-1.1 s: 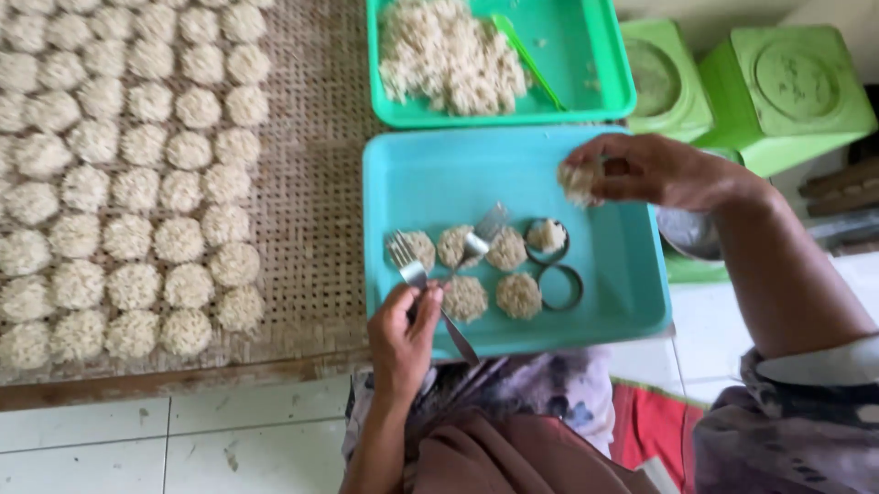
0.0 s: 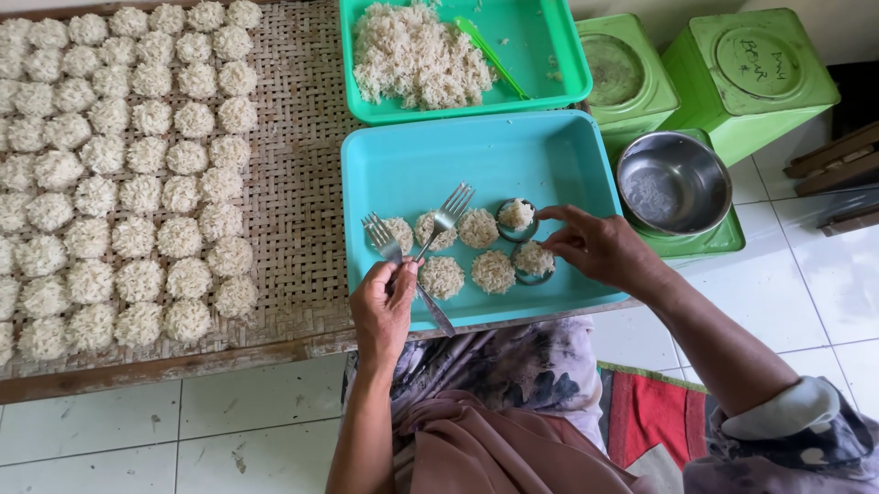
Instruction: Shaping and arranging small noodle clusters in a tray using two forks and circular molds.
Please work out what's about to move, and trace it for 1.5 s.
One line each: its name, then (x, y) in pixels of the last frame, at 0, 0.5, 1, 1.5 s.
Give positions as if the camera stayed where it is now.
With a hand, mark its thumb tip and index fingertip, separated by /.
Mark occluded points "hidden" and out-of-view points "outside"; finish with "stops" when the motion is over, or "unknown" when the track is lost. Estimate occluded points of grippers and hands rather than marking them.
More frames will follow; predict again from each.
metal fork: (411, 277) (407, 278) (423, 277) (486, 243)
metal fork: (431, 237) (427, 240) (441, 231) (522, 205)
left hand: (412, 262)/(416, 264) (408, 264)/(413, 265) (421, 263)/(428, 262) (506, 240)/(510, 233)
right hand: (558, 252)/(537, 216) (574, 253)/(550, 189) (545, 262)/(532, 232) (537, 286)/(527, 272)

